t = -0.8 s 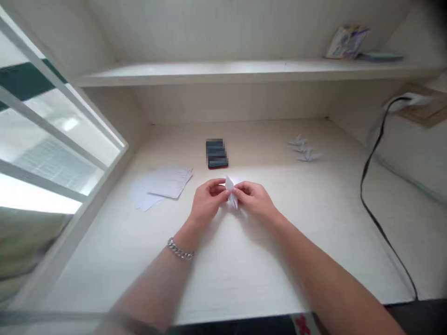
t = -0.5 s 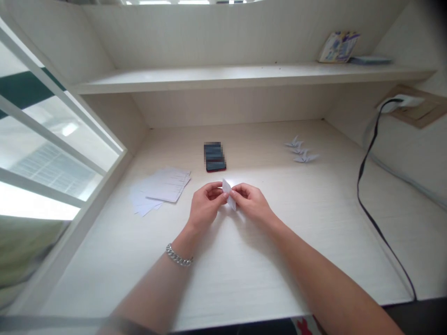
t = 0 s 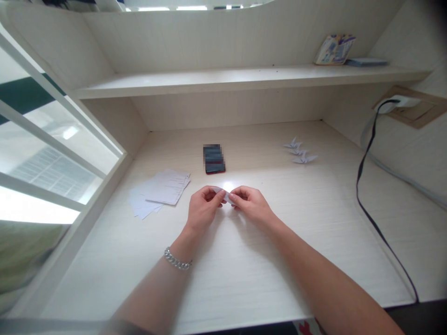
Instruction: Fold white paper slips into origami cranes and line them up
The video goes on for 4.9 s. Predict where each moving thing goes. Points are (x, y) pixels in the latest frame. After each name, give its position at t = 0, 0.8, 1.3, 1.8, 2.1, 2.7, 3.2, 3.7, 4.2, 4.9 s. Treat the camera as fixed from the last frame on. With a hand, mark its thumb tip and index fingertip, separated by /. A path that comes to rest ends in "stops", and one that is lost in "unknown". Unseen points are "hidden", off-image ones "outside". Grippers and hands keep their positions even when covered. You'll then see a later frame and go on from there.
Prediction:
partly folded white paper crane: (226, 195) (232, 199) (230, 197) (229, 189) stops
right hand: (230, 196)/(229, 200) (235, 195)/(233, 190) (236, 190)/(234, 193) (231, 192)/(230, 193) (232, 191)/(233, 191) (232, 191)/(234, 189) (233, 191)/(234, 190) (233, 191)/(233, 190) stops

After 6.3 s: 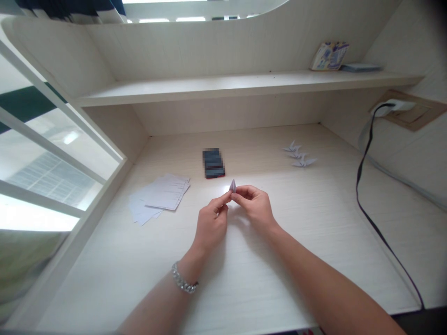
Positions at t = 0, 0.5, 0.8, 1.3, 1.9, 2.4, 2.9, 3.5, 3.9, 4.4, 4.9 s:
partly folded white paper crane: (233, 188) (231, 191) (231, 191) (228, 194) (227, 195) (229, 195) (233, 205) (234, 204) (224, 194) stops
left hand: (227, 207)/(233, 192) (232, 203)/(229, 196) (230, 202)/(231, 197) (227, 200)/(227, 198) (227, 200)/(222, 192) (229, 200)/(229, 200) (232, 204)/(233, 207) (235, 206)/(235, 209) (224, 198)/(223, 197) stops
right hand: (233, 194)/(232, 191) (233, 195)/(232, 196) (232, 196)/(231, 194) (230, 198)/(229, 197) (228, 199)/(228, 197) (229, 199)/(230, 199) (233, 195)/(233, 197) (236, 193)/(235, 195) (223, 205)/(225, 210) (223, 204)/(225, 211) (220, 207)/(222, 213)

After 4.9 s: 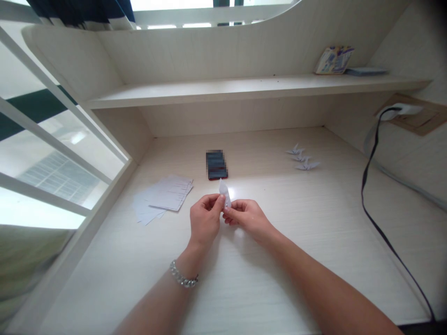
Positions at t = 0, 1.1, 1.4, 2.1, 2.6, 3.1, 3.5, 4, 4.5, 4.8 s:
partly folded white paper crane: (225, 194) (229, 198) (229, 198) (231, 202) (231, 204) stops
left hand: (225, 199)/(224, 198) (228, 202)/(225, 198) (230, 205)/(225, 199) (232, 208)/(227, 203) (230, 210)/(230, 206) (230, 210)/(230, 208) (227, 213)/(231, 209) (231, 209)/(226, 204) stops
right hand: (223, 209)/(225, 215) (232, 202)/(233, 201) (233, 203)/(232, 201) (234, 208)/(232, 203) (234, 210)/(233, 207) (236, 212)/(233, 208) (233, 210)/(233, 207) (233, 209)/(240, 205) stops

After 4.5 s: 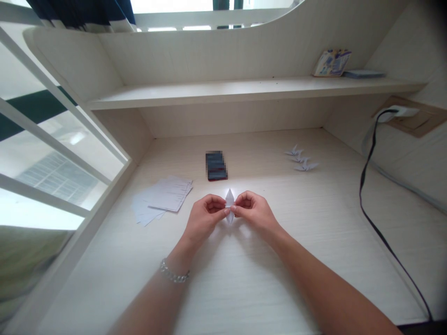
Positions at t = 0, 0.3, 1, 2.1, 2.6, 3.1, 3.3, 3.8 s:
partly folded white paper crane: (230, 206) (229, 206) (227, 206) (228, 203) (227, 199) (231, 201) (230, 205) (230, 215)
left hand: (230, 211)/(225, 204) (229, 210)/(224, 204) (227, 208)/(220, 203) (229, 207)/(222, 196) (231, 207)/(224, 197) (230, 207)/(226, 197) (229, 208)/(229, 204) (228, 211)/(228, 208)
right hand: (230, 208)/(238, 206) (231, 209)/(239, 207) (228, 213)/(236, 209) (231, 204)/(232, 208) (233, 204)/(229, 201) (232, 205)/(230, 201) (231, 209)/(228, 205) (233, 211)/(231, 208)

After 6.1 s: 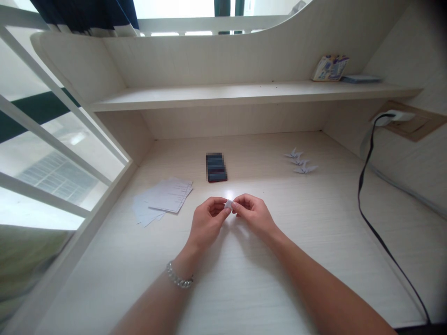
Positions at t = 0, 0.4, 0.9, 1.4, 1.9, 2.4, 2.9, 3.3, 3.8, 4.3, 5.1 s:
partly folded white paper crane: (228, 205) (229, 205) (228, 207) (225, 203) (225, 200) (225, 207) (227, 208) (228, 211) (228, 214) (229, 199) (226, 199)
left hand: (231, 209)/(229, 203) (229, 208)/(227, 203) (225, 207)/(221, 199) (226, 206)/(218, 201) (227, 207)/(225, 203) (225, 205)/(218, 197) (224, 206)/(224, 195) (225, 209)/(225, 201) (221, 205)/(223, 201) (231, 207)/(230, 204) (228, 206)/(228, 203)
right hand: (233, 204)/(233, 207) (234, 203)/(233, 206) (231, 207)/(231, 209) (231, 207)/(228, 206) (231, 208)/(229, 203) (227, 211)/(227, 212) (231, 210)/(231, 213) (232, 213)/(232, 216) (233, 217)/(233, 220) (231, 206)/(230, 206) (231, 208)/(229, 204)

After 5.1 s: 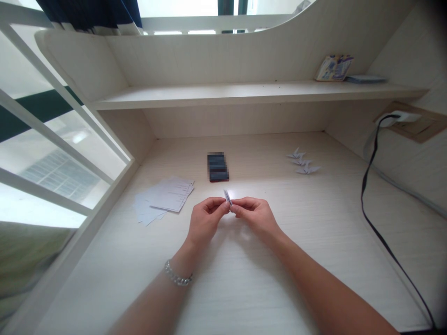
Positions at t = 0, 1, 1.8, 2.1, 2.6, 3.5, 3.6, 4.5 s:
partly folded white paper crane: (228, 199) (230, 201) (229, 203) (229, 205) (230, 207) (232, 210) stops
right hand: (233, 208)/(231, 204) (233, 207)/(232, 204) (231, 209)/(231, 205) (233, 206)/(230, 205) (233, 206)/(231, 205) (234, 209)/(233, 210) (234, 208)/(234, 210) (234, 208)/(240, 203)

